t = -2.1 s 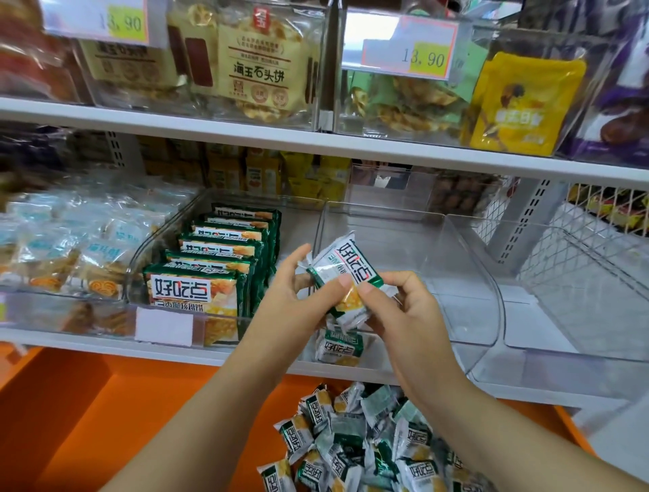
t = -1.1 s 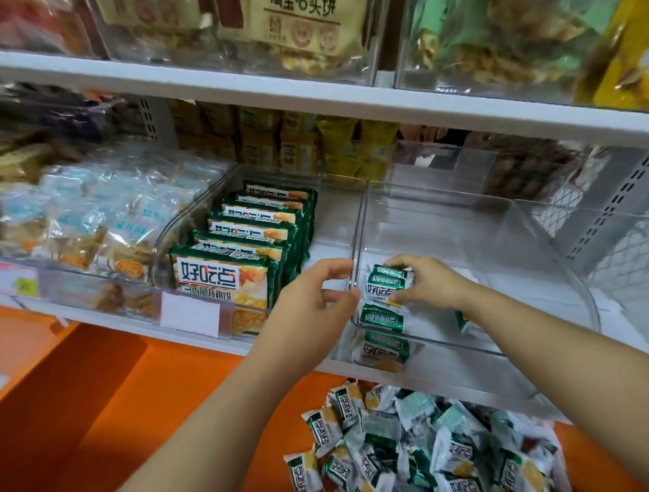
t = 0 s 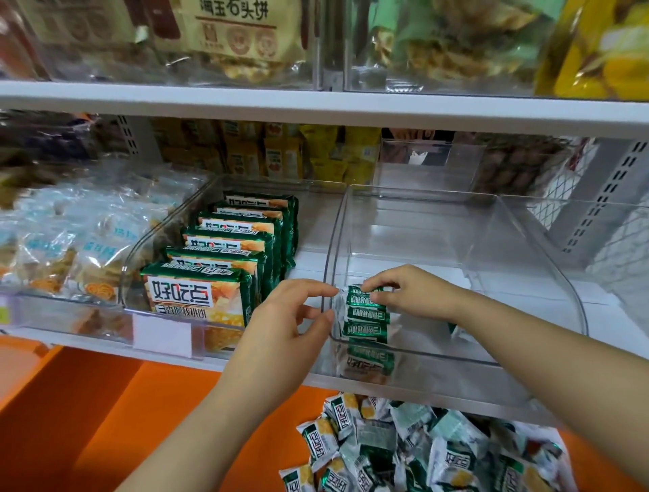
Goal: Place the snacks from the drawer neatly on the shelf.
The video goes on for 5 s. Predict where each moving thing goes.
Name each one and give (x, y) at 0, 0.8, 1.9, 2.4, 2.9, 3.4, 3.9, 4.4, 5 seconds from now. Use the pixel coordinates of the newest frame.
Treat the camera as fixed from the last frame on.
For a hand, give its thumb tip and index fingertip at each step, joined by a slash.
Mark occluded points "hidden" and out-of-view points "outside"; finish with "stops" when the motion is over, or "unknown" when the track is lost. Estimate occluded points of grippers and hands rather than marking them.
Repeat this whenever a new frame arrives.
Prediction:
green-white biscuit packet: (457, 331) (458, 318) (362, 286) (411, 244) (363, 277) stops
left hand: (334, 307)/(345, 289) (331, 304)/(342, 285) (360, 291)/(344, 263) (318, 276)/(319, 249) (326, 300)/(334, 276) (326, 302)/(335, 278) (327, 300)/(335, 276) (324, 301)/(335, 273) (427, 483)/(428, 447)
right hand: (369, 293)/(357, 287) (445, 319)/(428, 285) (378, 297)/(383, 276) (420, 249)/(423, 228) (369, 272)/(365, 274) (368, 277)/(366, 264) (364, 284)/(363, 261) (376, 280)/(375, 255) outside/(513, 479)

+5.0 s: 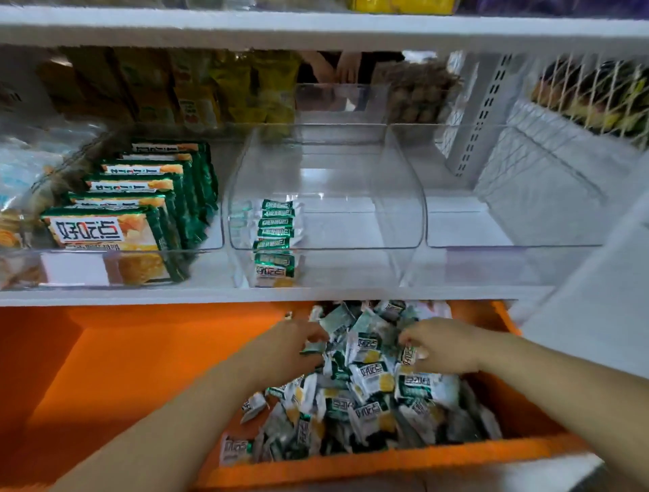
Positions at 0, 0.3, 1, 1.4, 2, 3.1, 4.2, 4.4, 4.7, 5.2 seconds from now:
green-white biscuit packet: hidden hidden hidden hidden hidden (400, 344) (355, 135) (350, 160) (350, 170) (339, 149)
green-white biscuit packet: hidden hidden hidden hidden hidden hidden (400, 104) (391, 132) (393, 132) (405, 123)
green-white biscuit packet: (424, 387) (424, 387) (417, 396) (413, 396) (399, 380) (404, 383) (360, 214) (363, 231) (364, 235) (359, 256)
left hand: (327, 350)/(332, 329) (356, 339)/(353, 315) (375, 361)/(361, 331) (376, 395)/(361, 337) (388, 375)/(372, 317) (396, 367)/(396, 333) (351, 191)/(352, 147) (355, 202)/(350, 167) (349, 198)/(351, 187) (338, 172)/(333, 167)
right hand: (407, 364)/(398, 344) (428, 379)/(418, 355) (411, 393)/(406, 340) (413, 409)/(406, 340) (399, 389)/(401, 329) (403, 387)/(400, 332) (360, 218)/(360, 147) (360, 222)/(358, 159) (373, 211)/(360, 164) (393, 164)/(374, 162)

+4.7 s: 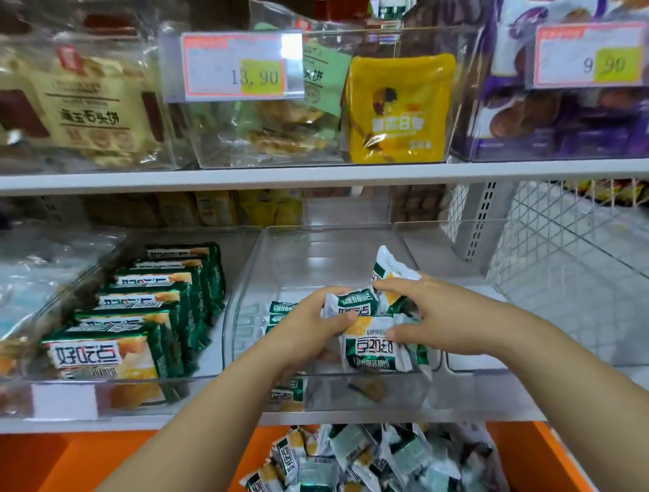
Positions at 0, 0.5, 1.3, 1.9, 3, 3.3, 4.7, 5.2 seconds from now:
green-white biscuit packet: (352, 303) (337, 300) (348, 410) (309, 270) (284, 298) stops
green-white biscuit packet: (393, 276) (401, 287) (345, 366) (311, 250) (284, 287) stops
green-white biscuit packet: (373, 343) (369, 366) (369, 366) (369, 366) (369, 366) (369, 366) (369, 366) (340, 342)
left hand: (355, 310)/(357, 295) (341, 290)/(336, 284) (357, 400)/(341, 352) (245, 275)/(247, 258) (253, 273)/(254, 257) stops
right hand: (380, 330)/(364, 275) (398, 283)/(378, 285) (358, 407)/(375, 318) (318, 276)/(327, 249) (287, 291)/(284, 282) (324, 286)/(313, 279) (345, 347)/(334, 334) (348, 341)/(328, 335)

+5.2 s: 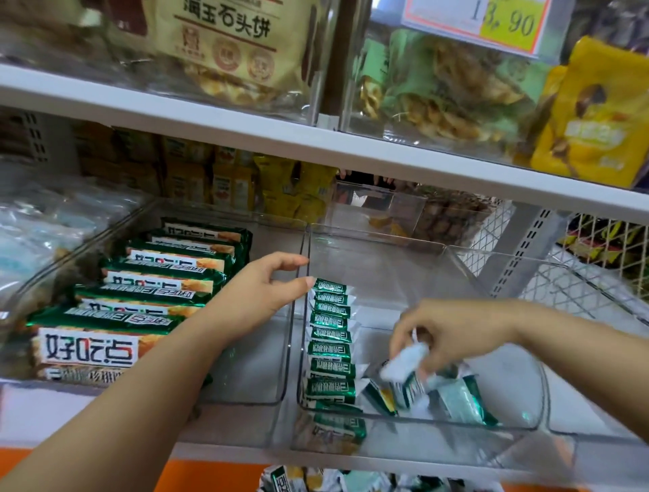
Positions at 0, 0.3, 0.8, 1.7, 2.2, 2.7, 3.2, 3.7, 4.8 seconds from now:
green-white biscuit packet: (408, 375) (366, 253) (331, 276) stops
green-white biscuit packet: (379, 397) (379, 397) (379, 397) (379, 397) (379, 397) (403, 331) (374, 320) (324, 296) (375, 284)
green-white biscuit packet: (462, 402) (462, 402) (462, 402) (462, 402) (462, 402) (462, 402) (462, 402) (409, 394) (406, 315)
left hand: (317, 278)/(313, 257) (317, 279)/(314, 258) (316, 278)/(314, 258) (314, 276)/(313, 257) (311, 274)/(311, 255) (318, 278)/(327, 264) (384, 296)/(396, 253) (339, 280)/(348, 239) (398, 319)/(392, 258)
right hand: (418, 377)/(393, 366) (369, 268)/(375, 248) (347, 272)/(340, 248) (344, 288)/(333, 273) (378, 354)/(366, 328) (395, 339)/(391, 301) (425, 302)/(423, 281) (399, 416)/(393, 355) (386, 315)/(395, 277)

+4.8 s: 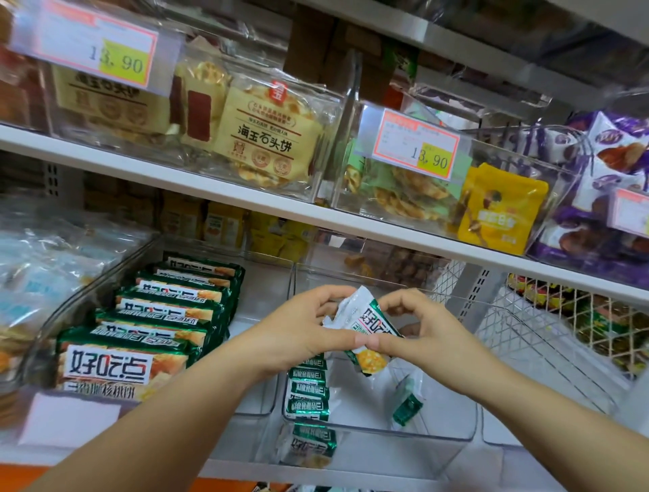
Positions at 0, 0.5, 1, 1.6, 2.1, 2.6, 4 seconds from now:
green-white biscuit packet: (352, 314) (382, 301) (345, 320) (341, 318) stops
green-white biscuit packet: (372, 337) (372, 314) (343, 334) stops
green-white biscuit packet: (408, 399) (408, 399) (408, 399) (408, 399) (380, 374) (362, 327) (341, 343)
left hand: (367, 343)/(365, 297) (318, 299)/(323, 266) (290, 298)/(300, 283) (291, 298)/(297, 285) (296, 299)/(305, 283) (363, 321)/(370, 277) (287, 303)/(298, 294)
right hand: (359, 340)/(367, 312) (366, 334)/(370, 297) (341, 344)/(347, 309) (348, 338)/(358, 306) (382, 378)/(382, 365) (354, 306)/(361, 308) (350, 342)/(349, 325)

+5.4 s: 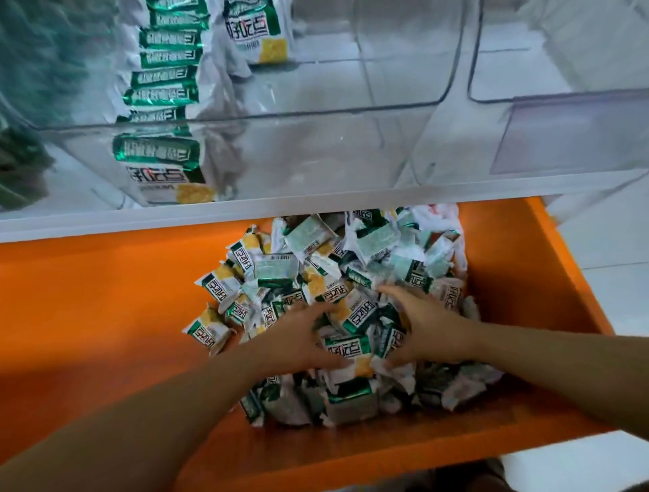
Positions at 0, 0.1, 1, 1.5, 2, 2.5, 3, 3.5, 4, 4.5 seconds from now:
handful of green-white biscuit packets: (357, 330) (358, 328) (352, 314) (373, 326) hidden outside outside outside outside outside
left hand: (349, 362)/(340, 301) (350, 358)/(343, 297) (348, 343)/(344, 272) (357, 367)/(351, 251) unknown
right hand: (379, 364)/(371, 280) (373, 360)/(363, 279) (358, 350)/(342, 293) (390, 383)/(361, 285) unknown

